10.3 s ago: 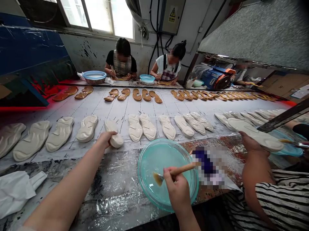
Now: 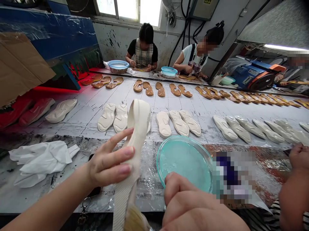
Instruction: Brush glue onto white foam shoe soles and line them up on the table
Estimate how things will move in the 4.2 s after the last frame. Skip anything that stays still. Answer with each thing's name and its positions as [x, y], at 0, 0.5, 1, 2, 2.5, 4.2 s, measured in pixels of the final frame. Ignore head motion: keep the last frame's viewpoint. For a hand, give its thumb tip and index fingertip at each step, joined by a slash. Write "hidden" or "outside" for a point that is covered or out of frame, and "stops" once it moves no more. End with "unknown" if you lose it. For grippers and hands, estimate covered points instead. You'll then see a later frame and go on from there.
wooden-handled glue brush: hidden hidden hidden [197, 165] [207, 179] [137, 205]
white foam shoe sole: hidden [127, 136] [136, 173] [81, 122] [68, 113] [68, 113]
white foam shoe sole: [164, 123] [164, 123] [164, 123] [164, 123] [164, 123] [142, 149]

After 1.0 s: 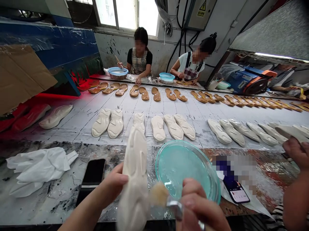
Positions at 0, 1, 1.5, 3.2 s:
wooden-handled glue brush: hidden [195, 170] [206, 184] [135, 212]
white foam shoe sole: [134, 180] [81, 129] [69, 122] [69, 122]
white foam shoe sole: [158, 128] [158, 128] [158, 128] [140, 155]
left hand: [130, 178]/[142, 164] [77, 129]/[92, 125] [140, 124]/[138, 123] [132, 152]/[145, 150]

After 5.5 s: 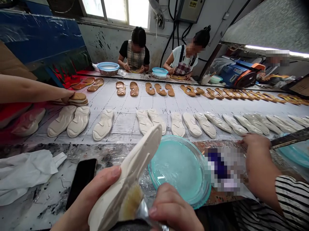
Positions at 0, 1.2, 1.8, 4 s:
wooden-handled glue brush: [144, 213] [193, 176] [181, 174] [143, 203]
white foam shoe sole: [127, 176] hidden [114, 178] [106, 145]
right hand: [152, 220]/[149, 212] [178, 167]/[179, 171] [167, 168]/[170, 179] [152, 196]/[145, 195]

